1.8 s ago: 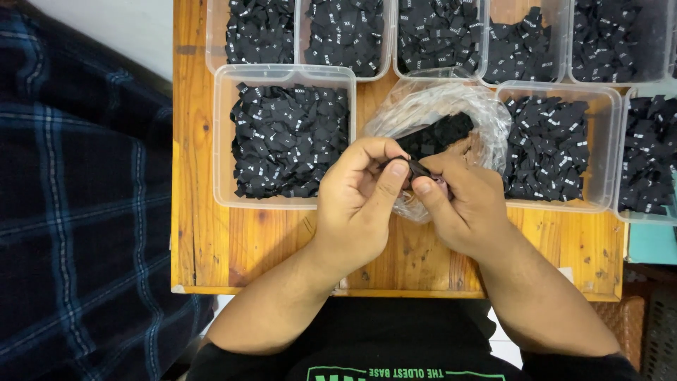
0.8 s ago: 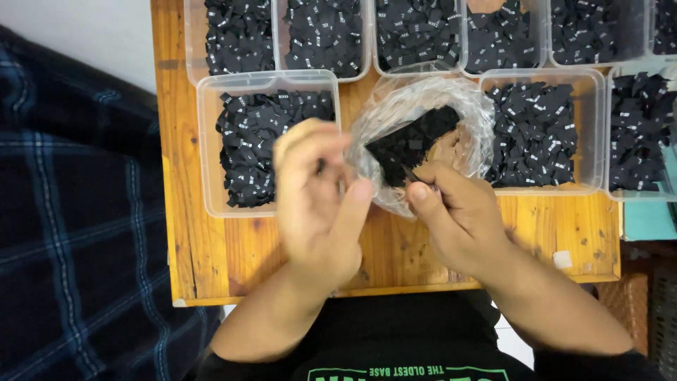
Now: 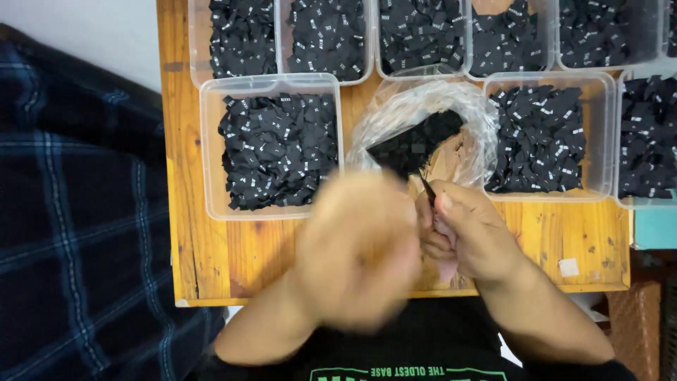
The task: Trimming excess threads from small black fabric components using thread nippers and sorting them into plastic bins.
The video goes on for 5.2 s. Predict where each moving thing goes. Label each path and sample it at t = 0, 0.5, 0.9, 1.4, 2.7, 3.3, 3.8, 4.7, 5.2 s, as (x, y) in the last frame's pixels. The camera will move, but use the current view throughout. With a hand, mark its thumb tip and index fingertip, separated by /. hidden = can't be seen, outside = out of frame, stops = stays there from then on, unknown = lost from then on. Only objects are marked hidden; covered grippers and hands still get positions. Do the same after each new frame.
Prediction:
pink-handled thread nippers: (438, 214) (441, 219) (438, 217) (430, 203) (426, 200) (434, 218) (435, 218) (430, 201) (430, 200)
small black fabric label: (384, 177) (418, 177) (415, 175) stops
left hand: (385, 255)/(374, 232) (418, 184)/(422, 180) (411, 182)/(414, 183) (409, 180)/(411, 183) (412, 177)/(414, 185) (409, 174)/(414, 184) (413, 174)/(417, 179) stops
right hand: (440, 201)/(429, 231) (443, 199)/(429, 228) (437, 198)/(425, 224) (433, 204)/(426, 225) (428, 197)/(422, 225) (429, 190)/(418, 219) (433, 191)/(421, 221) (433, 199)/(425, 224) (432, 199)/(424, 224)

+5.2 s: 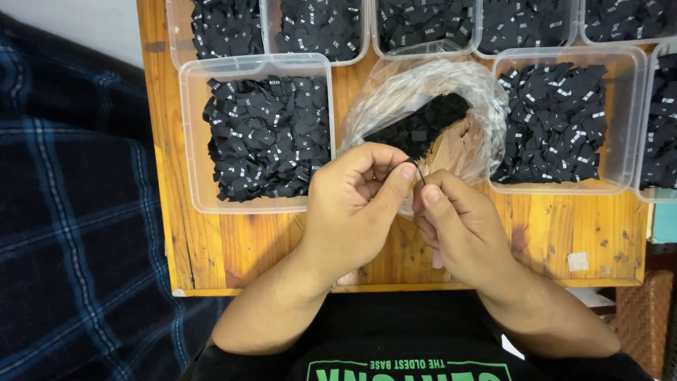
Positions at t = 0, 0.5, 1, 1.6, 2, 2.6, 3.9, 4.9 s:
small black fabric label: (409, 161) (409, 160) (407, 160) (408, 163) (410, 165) (412, 169) (407, 171) (409, 179)
left hand: (409, 168)/(411, 170) (409, 168)/(411, 171) (405, 166)/(409, 168) (404, 167)/(414, 170) (407, 171)/(413, 165) (407, 176)/(412, 168) (403, 176)/(407, 175) (407, 183)/(409, 181)
right hand: (429, 190)/(421, 216) (429, 188)/(419, 216) (430, 188)/(420, 216) (425, 206)/(414, 182) (438, 205)/(413, 189) (436, 210)/(409, 194) (432, 203)/(428, 206) (429, 209)/(425, 209)

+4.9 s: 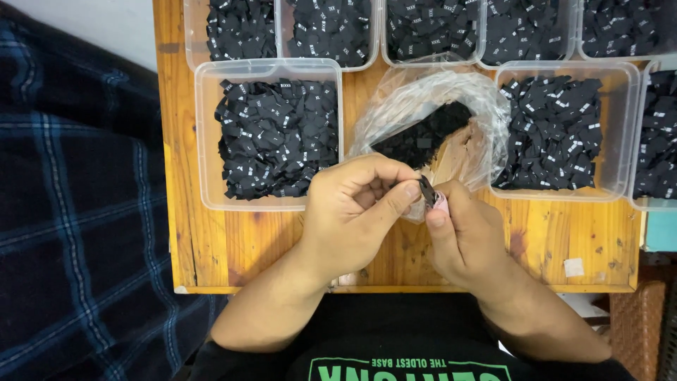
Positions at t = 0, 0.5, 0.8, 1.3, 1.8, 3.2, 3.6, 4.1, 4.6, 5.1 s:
pink-handled thread nippers: (436, 200) (435, 200) (435, 199) (434, 199) (433, 201) (433, 205) (436, 215) (433, 213) (445, 217) (453, 194)
small black fabric label: (418, 181) (419, 182) (420, 182) (420, 181) (419, 182) (419, 187) (427, 198) (423, 193) (425, 192) (407, 172)
left hand: (416, 185)/(418, 183) (418, 186)/(420, 185) (418, 186)/(420, 185) (419, 185)/(421, 185) (418, 187)/(420, 187) (419, 194)/(418, 200) (426, 202)/(426, 212) (421, 199)/(421, 212) (423, 195)/(425, 200) (409, 180)/(418, 160)
right hand: (434, 211)/(430, 212) (434, 210)/(430, 216) (434, 210)/(431, 217) (433, 211)/(433, 220) (432, 212)/(432, 218) (432, 216)/(431, 227) (437, 224)/(429, 245) (438, 220)/(432, 249) (449, 231)/(439, 233) (450, 210)/(447, 195)

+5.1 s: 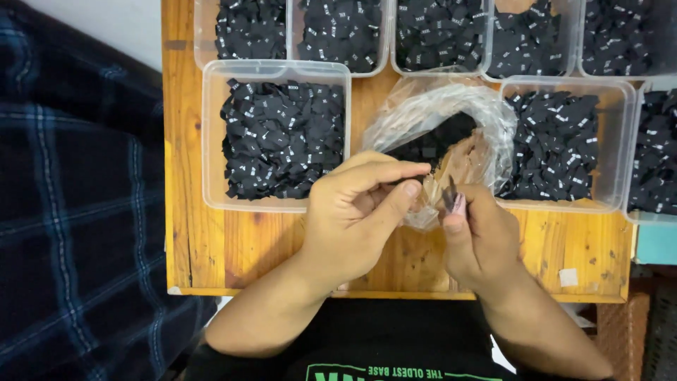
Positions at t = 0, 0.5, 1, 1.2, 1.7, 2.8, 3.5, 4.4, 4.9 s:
pink-handled thread nippers: (455, 202) (495, 205) (486, 219) (483, 217) (470, 215) (488, 211) (493, 206) (458, 216) (459, 219)
small black fabric label: (415, 179) (424, 191) (433, 206) (436, 208) (439, 197) (439, 212) (447, 207) (433, 212) (439, 218)
left hand: (417, 187)/(426, 167) (430, 198)/(435, 181) (439, 215)/(441, 165) (439, 216)/(442, 165) (437, 206)/(441, 168) (435, 219)/(447, 175) (446, 214)/(448, 179) (431, 220)/(424, 201) (434, 223)/(432, 208)
right hand: (453, 218)/(448, 203) (491, 219)/(466, 200) (452, 212)/(451, 203) (447, 208)/(447, 206) (437, 210)/(442, 211) (449, 209)/(447, 210) (457, 203)/(453, 206) (449, 231)/(439, 203) (450, 233)/(440, 204)

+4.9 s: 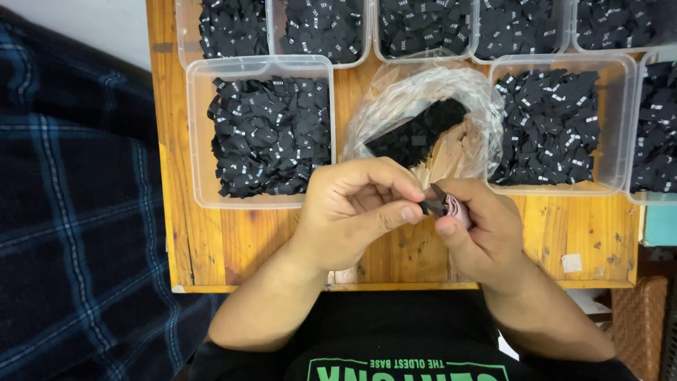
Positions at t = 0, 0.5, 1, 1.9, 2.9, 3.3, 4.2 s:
small black fabric label: (423, 206) (418, 205) (423, 207) (420, 209) (408, 175) stops
left hand: (418, 212)/(416, 197) (414, 209)/(414, 193) (419, 209)/(420, 197) (413, 208)/(404, 159) (403, 179)/(390, 156) (399, 175)/(407, 153) (400, 176)/(404, 173)
right hand: (441, 222)/(432, 192) (437, 224)/(432, 194) (438, 225)/(431, 194) (433, 228)/(428, 202) (456, 211)/(435, 197) (441, 213)/(426, 197) (437, 213)/(423, 198)

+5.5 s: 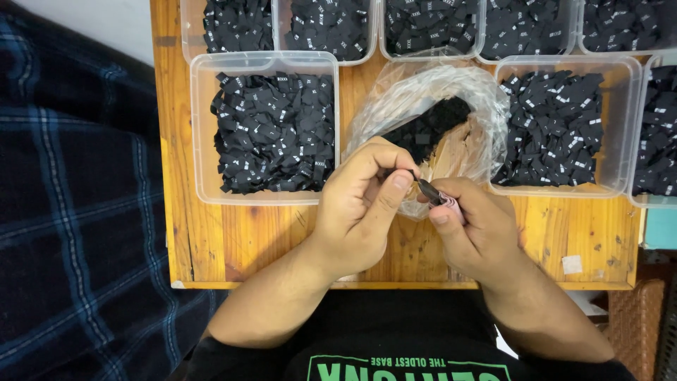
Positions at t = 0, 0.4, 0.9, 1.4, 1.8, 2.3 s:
pink-handled thread nippers: (443, 200) (444, 200) (445, 200) (447, 199) (460, 200) (485, 192)
small black fabric label: (413, 175) (413, 175) (414, 174) (412, 171) (423, 174) (441, 183)
left hand: (403, 174)/(415, 176) (403, 175)/(415, 175) (404, 175)/(415, 177) (403, 172)/(415, 172) (414, 175)/(424, 166) (435, 191)/(438, 167)
right hand: (435, 213)/(425, 193) (436, 214)/(424, 193) (435, 213)/(424, 196) (439, 212)/(427, 197) (454, 210)/(434, 197) (449, 186)/(449, 192)

